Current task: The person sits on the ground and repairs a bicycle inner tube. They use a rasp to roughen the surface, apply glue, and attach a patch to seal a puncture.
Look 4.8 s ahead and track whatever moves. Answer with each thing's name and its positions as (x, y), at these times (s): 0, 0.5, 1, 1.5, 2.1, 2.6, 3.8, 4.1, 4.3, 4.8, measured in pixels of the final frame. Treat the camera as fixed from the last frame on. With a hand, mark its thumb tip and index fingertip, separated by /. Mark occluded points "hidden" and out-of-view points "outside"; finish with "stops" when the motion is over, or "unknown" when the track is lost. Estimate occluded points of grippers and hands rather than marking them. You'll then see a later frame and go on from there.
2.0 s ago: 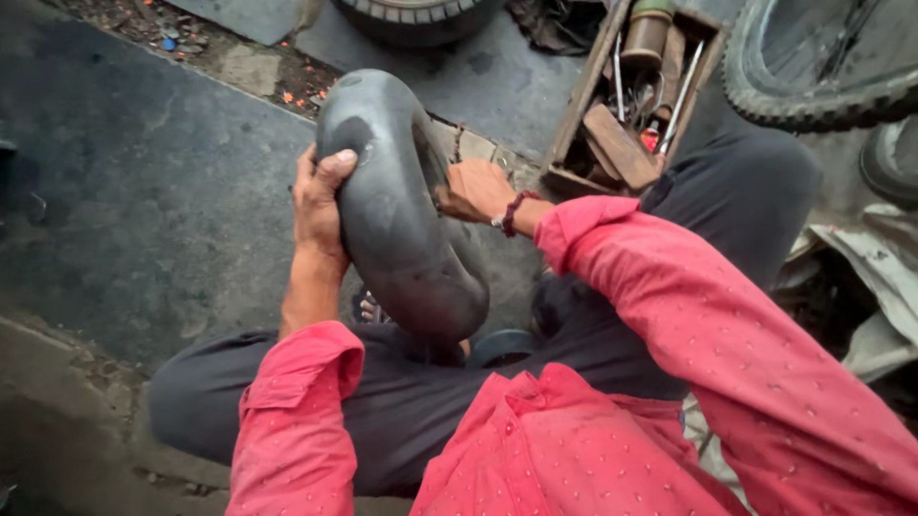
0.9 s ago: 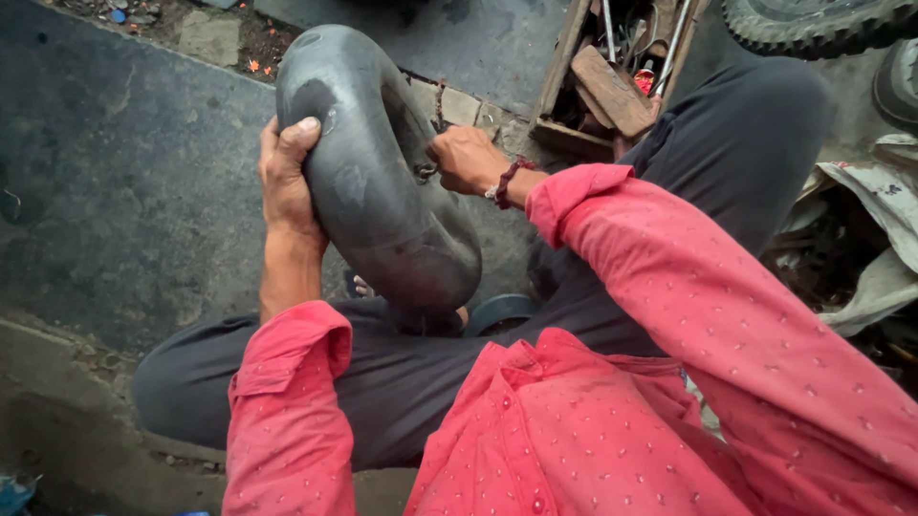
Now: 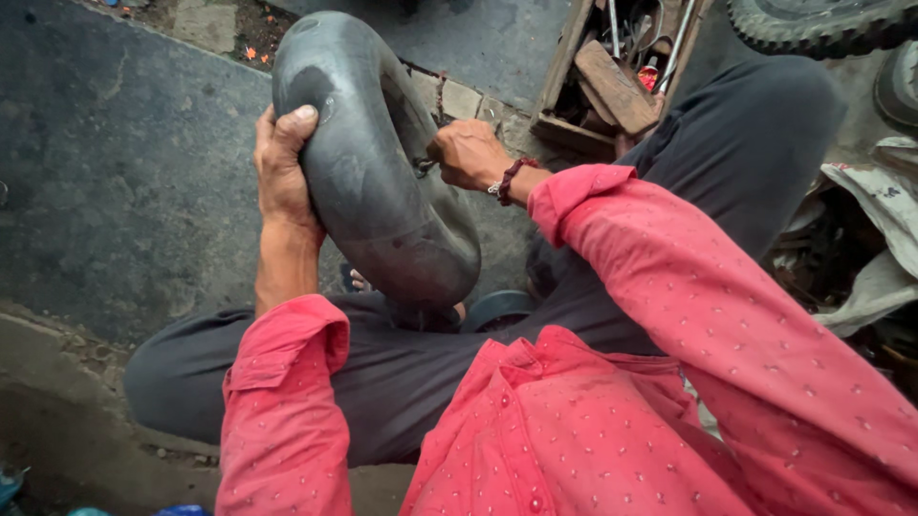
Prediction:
left hand: (303, 114)/(296, 89) (306, 113)/(300, 88) (300, 119)/(297, 94) (302, 117)/(297, 94) (314, 125)/(300, 99) stops
right hand: (446, 161)/(445, 159) (430, 174)/(439, 171) (429, 176)/(437, 171) (431, 185)/(444, 179) (429, 170)/(435, 172) (421, 173)/(439, 163) (439, 179)/(449, 170) (430, 163)/(445, 173) (437, 171)/(443, 171) (431, 162)/(448, 171)

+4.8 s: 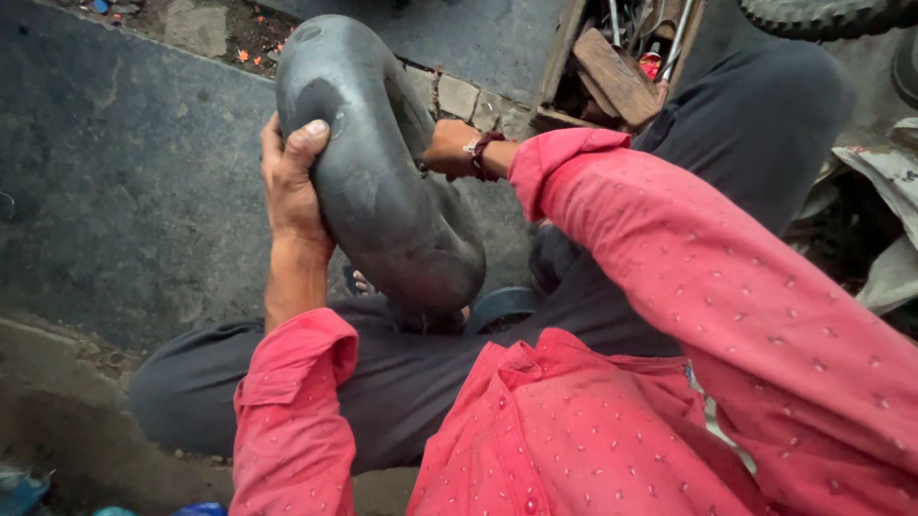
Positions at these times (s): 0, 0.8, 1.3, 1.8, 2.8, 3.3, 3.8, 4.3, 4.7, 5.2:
right hand: (429, 158)/(446, 165) (431, 168)/(450, 173) (431, 151)/(446, 161) (440, 154)/(448, 156) (432, 175)/(437, 168) (442, 163)/(442, 157) (439, 165)/(444, 158) (431, 163)/(435, 154) (442, 154)/(441, 145) (438, 157)/(448, 154)

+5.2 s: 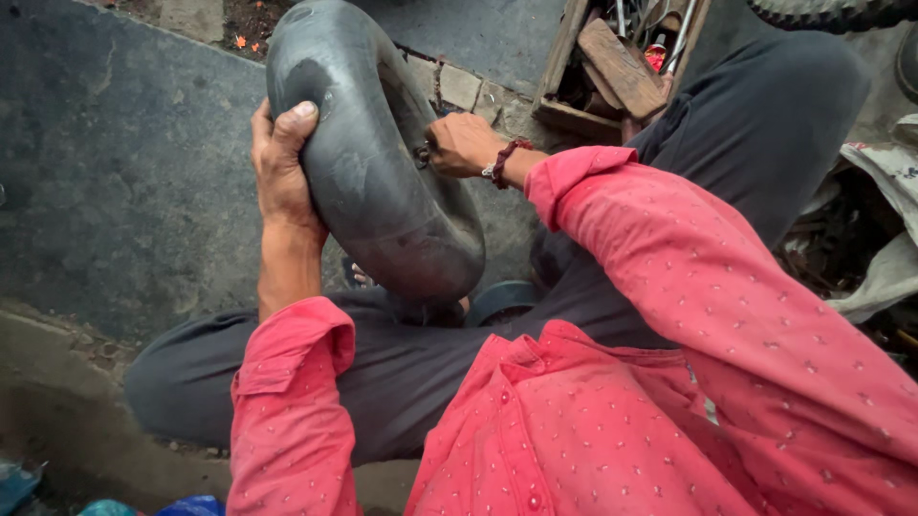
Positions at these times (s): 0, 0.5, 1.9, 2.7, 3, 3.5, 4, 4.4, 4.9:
black rubber inner tube: (372, 152) (372, 153) (375, 153) (375, 153) (375, 154) (372, 158) (377, 171) (380, 168) (401, 162)
left hand: (301, 111)/(291, 85) (304, 111)/(293, 85) (304, 112)/(292, 86) (305, 112)/(293, 86) (308, 113)/(293, 88) (306, 120)/(291, 94) (336, 145)/(311, 124) (344, 144)/(308, 123) (363, 153)/(331, 125)
right hand: (438, 149)/(448, 146) (437, 152)/(447, 145) (436, 153)/(442, 141) (442, 154)/(447, 149) (436, 148)/(441, 142) (434, 154)/(447, 146) (437, 154)/(439, 152) (429, 162)/(426, 160) (436, 156)/(433, 163)

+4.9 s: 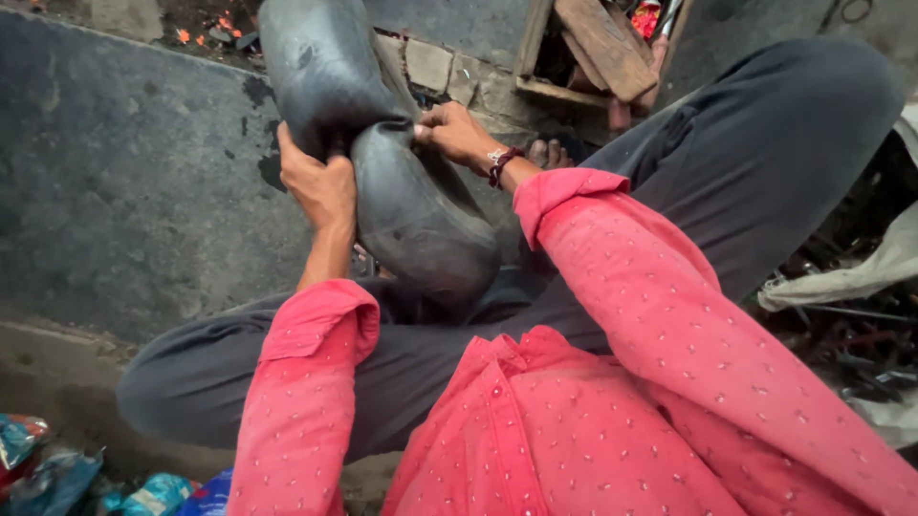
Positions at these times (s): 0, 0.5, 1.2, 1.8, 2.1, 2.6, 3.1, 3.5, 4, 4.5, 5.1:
black rubber inner tube: (376, 143) (367, 149) (392, 150) (427, 153) (440, 163) (455, 173) (465, 177) (421, 130) (383, 133) (302, 185) (336, 197)
left hand: (332, 141)/(293, 115) (317, 154)/(279, 122) (360, 152)/(337, 131) (413, 150)/(358, 126) (427, 153)/(368, 132) (441, 153)/(423, 145) (445, 148)/(434, 149) (395, 123)/(374, 101) (359, 175)/(340, 158) (300, 239)/(175, 202) (362, 282)/(270, 210)
right hand: (414, 130)/(413, 136) (412, 144)/(405, 138) (485, 142)/(491, 132) (519, 155)/(523, 146) (521, 162)/(525, 157) (505, 155)/(509, 150) (508, 160)/(516, 156) (477, 82)/(476, 74) (432, 2)/(400, 27) (345, 119)/(300, 95) (361, 150)/(356, 129)

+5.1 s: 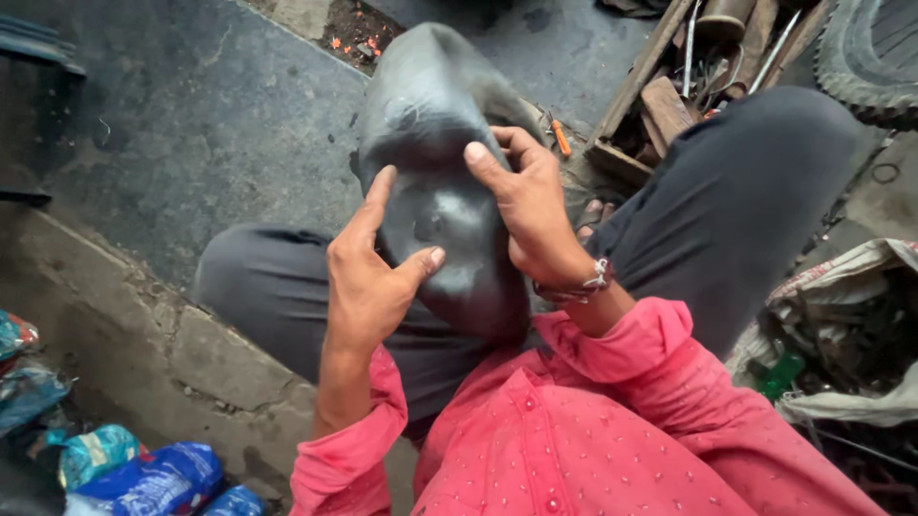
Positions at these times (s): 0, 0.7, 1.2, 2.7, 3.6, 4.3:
black rubber inner tube: (442, 179) (405, 207) (414, 192) (430, 218) (403, 155) (388, 130)
wooden rasp block: (667, 112) (667, 112) (666, 107) (393, 130) (421, 280) (414, 261)
left hand: (438, 254)/(390, 169) (384, 336)/(346, 228) (420, 290)/(356, 204) (429, 290)/(432, 259) (426, 295)/(432, 266) (424, 300)/(420, 256)
right hand: (475, 149)/(472, 136) (582, 132)/(588, 119) (653, 135)/(686, 81) (367, 185)/(322, 134) (377, 144)/(355, 55) (396, 202)/(379, 132)

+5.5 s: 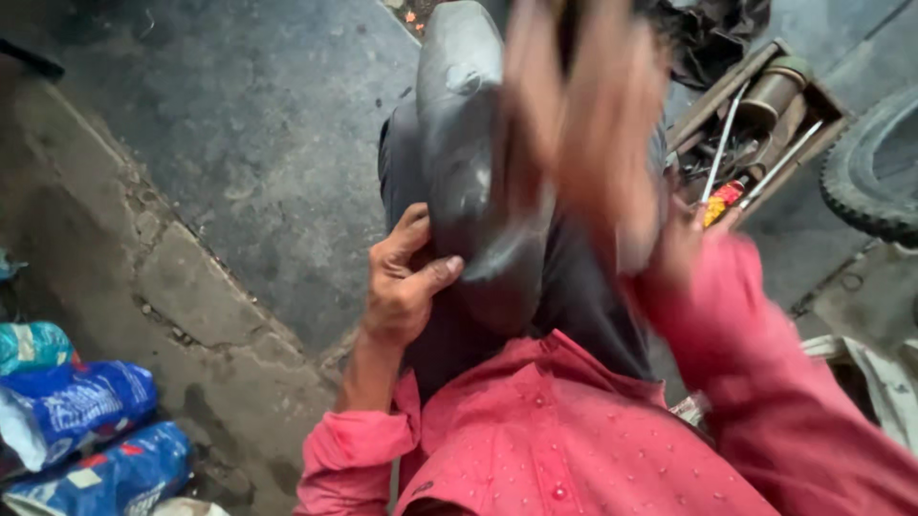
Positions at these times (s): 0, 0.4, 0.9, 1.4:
black rubber inner tube: (473, 165) (456, 151) (462, 221) (451, 138)
wooden rasp block: (528, 122) (510, 208) (468, 138) (498, 205)
left hand: (457, 267)/(465, 228) (447, 273)/(456, 235) (447, 283)/(458, 244) (447, 271)/(450, 222)
right hand: (513, 75)/outside (504, 97)/(524, 22) (465, 106)/(475, 40) (503, 110)/(519, 51)

